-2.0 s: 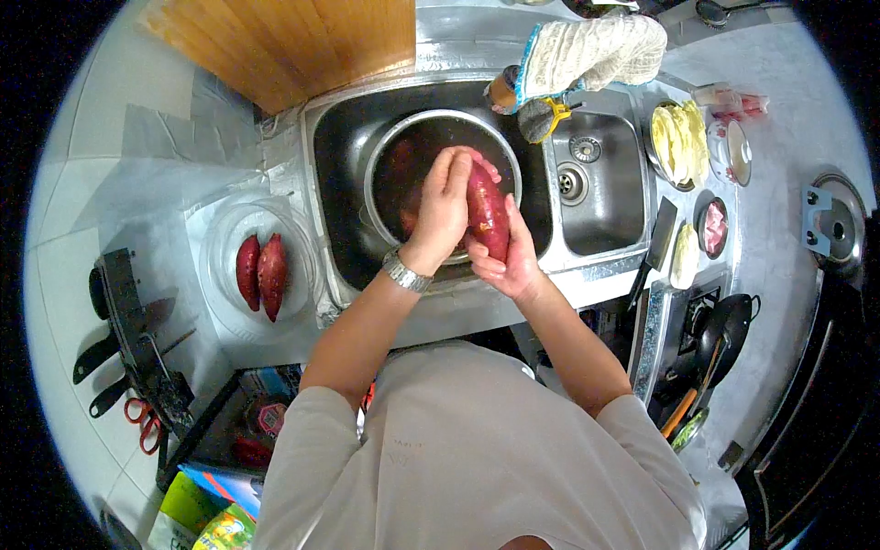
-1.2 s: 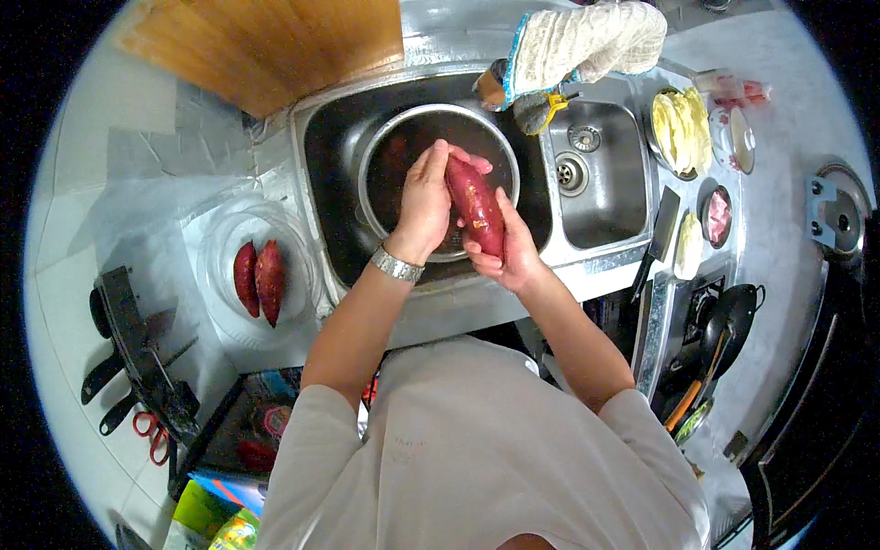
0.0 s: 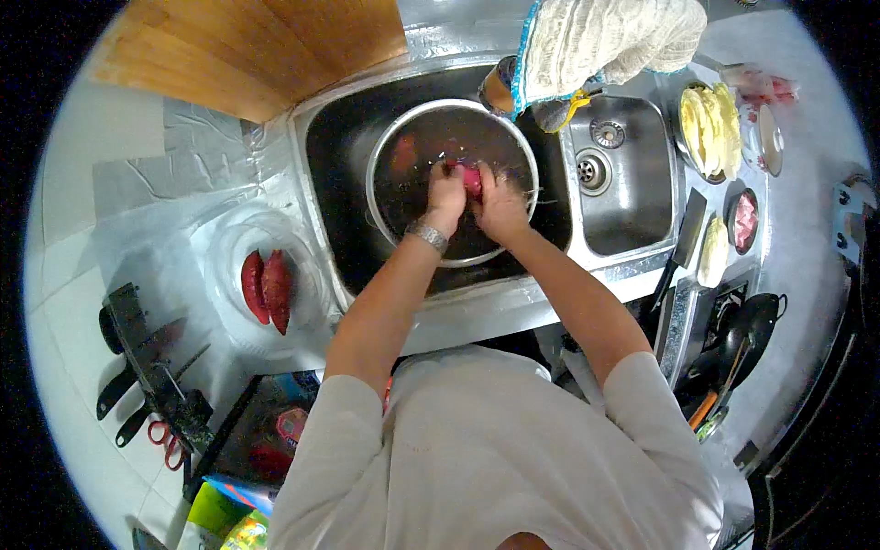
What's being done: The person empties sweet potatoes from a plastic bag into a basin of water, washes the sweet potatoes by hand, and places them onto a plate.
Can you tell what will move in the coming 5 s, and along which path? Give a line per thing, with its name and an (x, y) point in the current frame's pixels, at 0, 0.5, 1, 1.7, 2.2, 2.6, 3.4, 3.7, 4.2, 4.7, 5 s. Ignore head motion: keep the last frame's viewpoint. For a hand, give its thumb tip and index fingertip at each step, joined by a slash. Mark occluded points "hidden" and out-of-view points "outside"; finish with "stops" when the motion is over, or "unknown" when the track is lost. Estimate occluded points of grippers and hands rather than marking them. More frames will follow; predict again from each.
large red sweet potato: (469, 180) (472, 190) (459, 169) (464, 182) (464, 183) (464, 191) (484, 226) (493, 221) (491, 222) (490, 214) (475, 205)
left hand: (456, 165)/(452, 164) (465, 140)/(472, 154) (462, 156)/(460, 156) (435, 138)/(469, 154) (463, 156)/(411, 122) (448, 133)/(462, 148) (483, 178)/(477, 165) (469, 187)/(485, 164) (473, 178)/(484, 166) (495, 194)/(486, 157) (450, 147)/(469, 171)
right hand: (472, 201)/(486, 164) (468, 202)/(461, 189) (481, 168)/(485, 172) (489, 186)/(485, 132) (476, 222)/(499, 194) (470, 226)/(489, 195) (510, 198)/(474, 229) (520, 198)/(479, 217) (518, 197)/(475, 221) (516, 195)/(482, 216) (474, 214)/(484, 203)

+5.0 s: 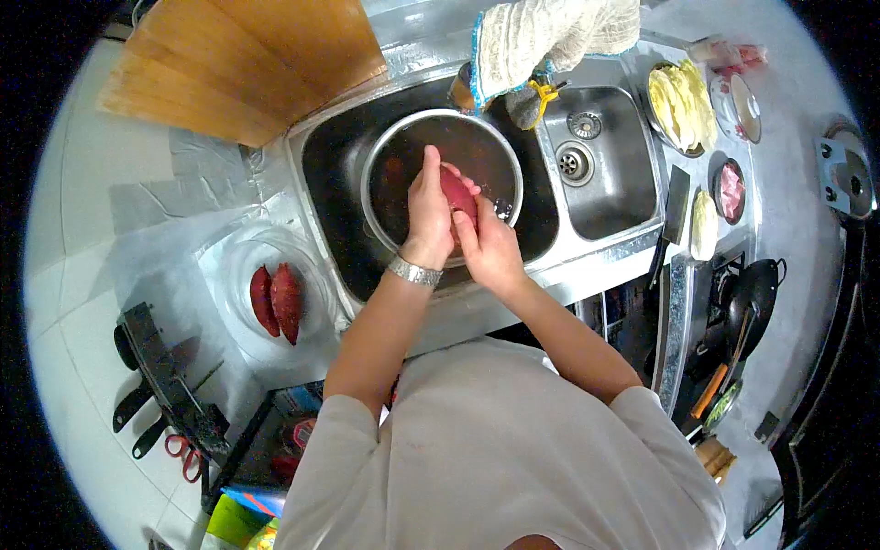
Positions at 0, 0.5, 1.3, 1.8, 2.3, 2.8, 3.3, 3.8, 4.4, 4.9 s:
large red sweet potato: (461, 201) (473, 203) (474, 217) (465, 218) (477, 206) (470, 203) (473, 206) (474, 215) (494, 224) (488, 203)
left hand: (432, 151)/(452, 170) (487, 190)/(468, 152) (456, 149)/(465, 163) (436, 161)/(456, 170) (457, 169)/(469, 159) (436, 166)/(457, 170) (442, 169)/(459, 171) (441, 168)/(464, 170) (450, 175)/(456, 197) (451, 201)/(444, 161)
right hand: (460, 207)/(469, 199) (503, 187)/(476, 213) (499, 184)/(461, 218) (491, 196)/(458, 228) (489, 202)/(492, 190) (474, 216)/(492, 193) (486, 212)/(495, 194) (500, 198)/(474, 220) (511, 199)/(478, 231) (499, 187)/(487, 206)

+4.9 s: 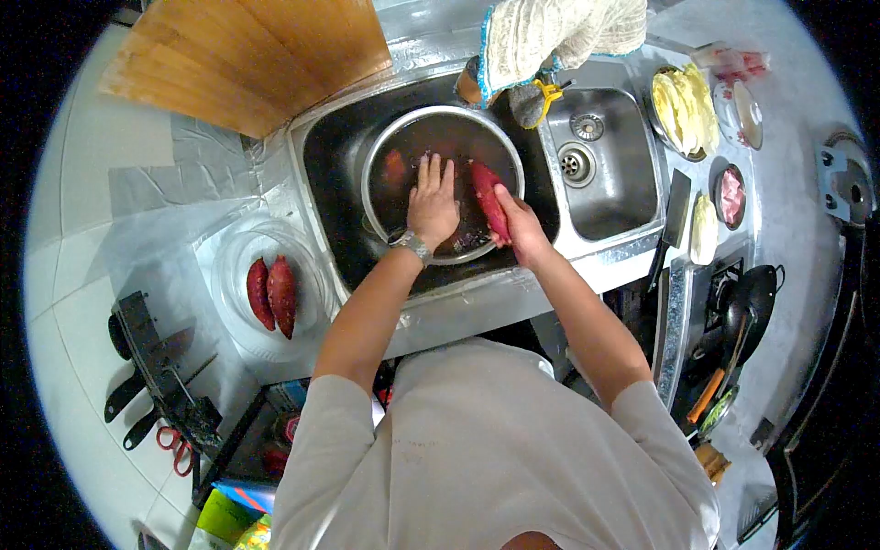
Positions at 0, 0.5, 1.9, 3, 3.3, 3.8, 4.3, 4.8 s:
large red sweet potato: (490, 201) (453, 174) (467, 197) (460, 207) (450, 178) (461, 207) (468, 199) (474, 177)
left hand: (452, 198)/(446, 157) (451, 170)/(438, 159) (447, 133)/(453, 138) (428, 153)/(447, 160) (458, 168)/(448, 154) (437, 157)/(454, 165) (437, 140)/(471, 142) (468, 183)/(463, 161)
right hand: (501, 185)/(488, 204) (452, 174)/(456, 187) (493, 166)/(455, 193) (482, 182)/(457, 216) (479, 184)/(471, 187) (469, 196)/(464, 189) (490, 175)/(461, 207) (493, 175)/(476, 187)

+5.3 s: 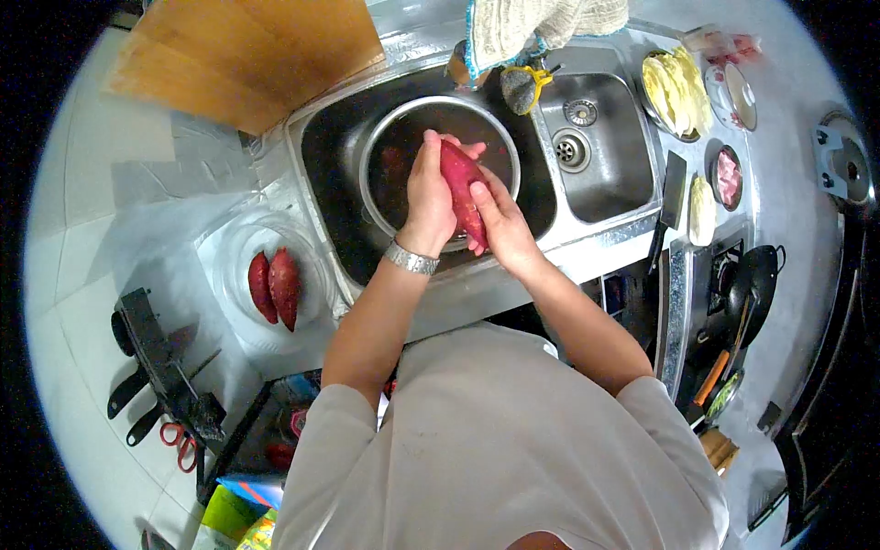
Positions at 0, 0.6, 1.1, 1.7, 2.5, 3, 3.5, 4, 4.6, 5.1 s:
large red sweet potato: (462, 190) (462, 193) (460, 188) (461, 193) (470, 192) (463, 177) (452, 163) (472, 172) (459, 153) (463, 179)
left hand: (427, 134)/(456, 144) (426, 133)/(458, 144) (420, 126)/(457, 137) (424, 125)/(459, 139) (442, 136)/(466, 143) (455, 186)/(456, 171) (470, 164)/(449, 148) (485, 151)/(476, 155) (451, 181)/(438, 168) (444, 135)/(461, 148)
right hand: (473, 187)/(471, 172) (467, 187)/(460, 177) (484, 162)/(460, 163) (469, 182)/(454, 160) (454, 208)/(460, 165) (480, 159)/(471, 156) (471, 212)/(478, 178) (487, 193)/(492, 181) (471, 171)/(476, 138) (459, 167)/(458, 171)

